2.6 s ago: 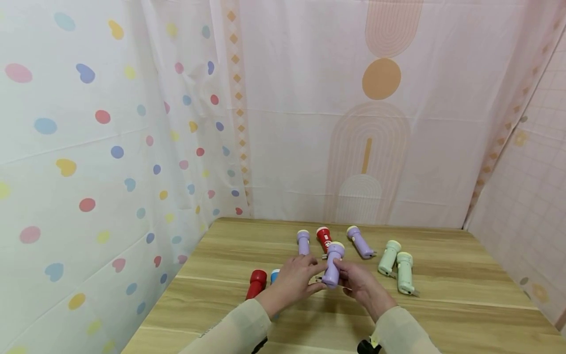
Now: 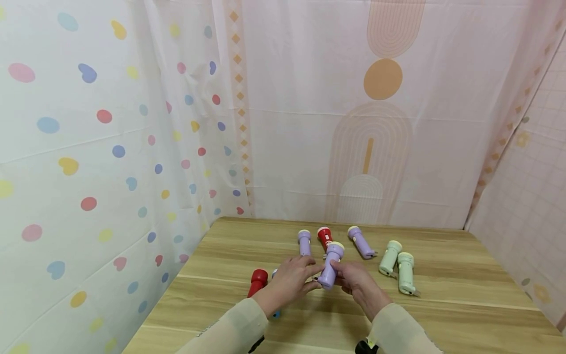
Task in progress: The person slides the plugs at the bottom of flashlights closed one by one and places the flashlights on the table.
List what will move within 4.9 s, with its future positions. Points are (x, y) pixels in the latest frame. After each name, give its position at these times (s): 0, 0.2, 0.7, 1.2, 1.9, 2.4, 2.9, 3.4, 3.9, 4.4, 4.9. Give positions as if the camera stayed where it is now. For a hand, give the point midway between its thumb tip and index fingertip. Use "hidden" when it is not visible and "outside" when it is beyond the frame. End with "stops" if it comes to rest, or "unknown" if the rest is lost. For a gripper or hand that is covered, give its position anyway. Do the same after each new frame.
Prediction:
lavender flashlight: (331, 265) (331, 266) (329, 264) (329, 264) (327, 265) (326, 267) (328, 269) (330, 270) (324, 278) (307, 288) (298, 294)
left hand: (310, 275) (310, 275) (309, 274) (310, 273) (308, 274) (307, 276) (303, 282) (289, 274) (275, 268) (270, 266) (269, 265)
right hand: (316, 263) (316, 263) (314, 264) (313, 262) (311, 263) (311, 264) (313, 266) (315, 267) (311, 276) (296, 284) (289, 288)

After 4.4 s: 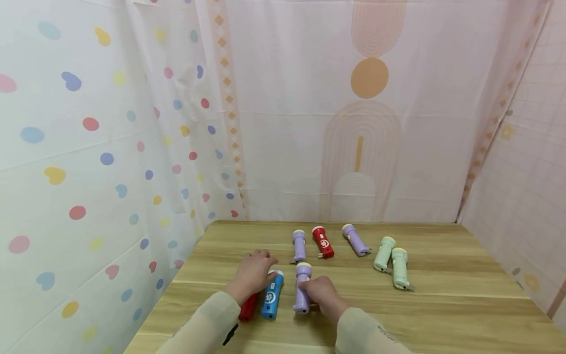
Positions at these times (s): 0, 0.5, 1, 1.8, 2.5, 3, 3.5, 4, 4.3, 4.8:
lavender flashlight: (302, 288) (294, 294) stops
left hand: (265, 267) (264, 267) (262, 269) (265, 277) (266, 289) (264, 294) stops
right hand: (291, 285) (284, 289) (283, 292) (305, 281) (362, 255) (395, 252) (385, 264) stops

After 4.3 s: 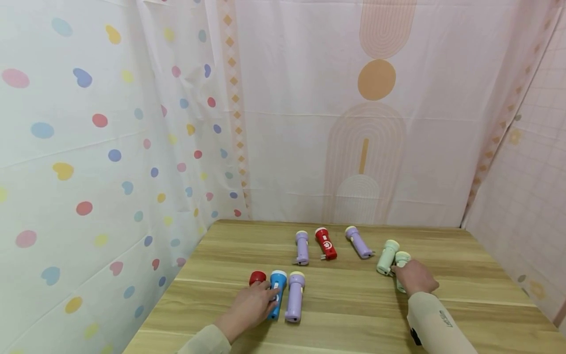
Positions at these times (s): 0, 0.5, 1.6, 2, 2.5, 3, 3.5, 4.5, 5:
pale green flashlight: (403, 272) (404, 272) (407, 271) (406, 265) (399, 254) (388, 253) (379, 254) (366, 258) (357, 258)
left hand: (267, 296) (267, 296) (267, 296) (267, 296) (267, 297) (267, 297) (267, 296) (264, 296) (277, 285)
right hand: (384, 270) (386, 271) (393, 274) (392, 271) (385, 262) (374, 260) (364, 256) (352, 256) (343, 256)

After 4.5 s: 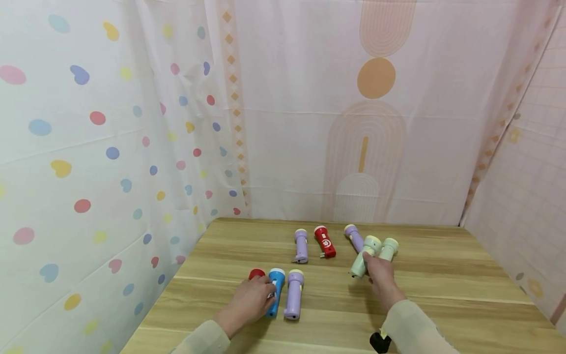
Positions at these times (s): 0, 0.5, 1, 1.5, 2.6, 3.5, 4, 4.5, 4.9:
pale green flashlight: (365, 257) (356, 256) (347, 258) (335, 260) (331, 264) (330, 264) (327, 266) (327, 267) (326, 271)
left hand: (263, 294) (276, 283) (292, 272) (307, 269) (311, 273) (312, 273) (311, 275) (309, 278) (307, 279)
right hand: (351, 254) (342, 254) (335, 255) (324, 258) (316, 260) (315, 259) (314, 261) (313, 263) (311, 265)

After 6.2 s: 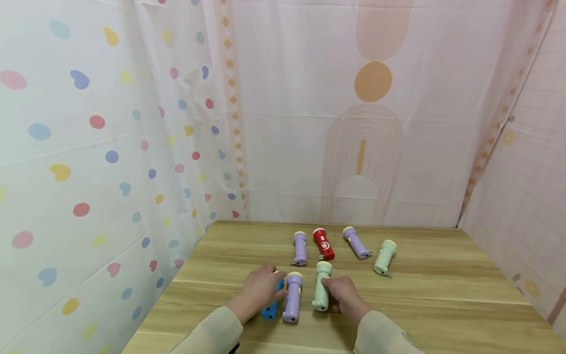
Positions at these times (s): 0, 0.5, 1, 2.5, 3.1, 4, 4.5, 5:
left hand: (274, 282) (271, 285) (271, 286) (264, 293) stops
right hand: (312, 282) (307, 286) (307, 290) (380, 258) (375, 255) (368, 255) (371, 260) (374, 262)

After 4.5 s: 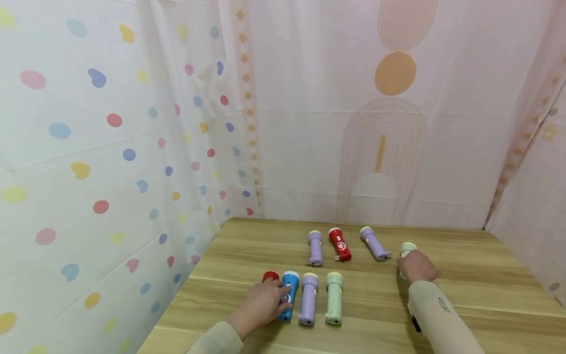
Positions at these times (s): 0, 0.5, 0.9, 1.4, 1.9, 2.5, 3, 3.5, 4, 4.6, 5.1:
pale green flashlight: (407, 261) (409, 261) (411, 261) (410, 258) (407, 256) (397, 258) (391, 261) (386, 263) stops
right hand: (390, 263) (393, 265) (394, 265) (393, 263) (390, 265) (382, 263) (378, 260) (372, 260) (368, 262) (369, 258) (365, 257)

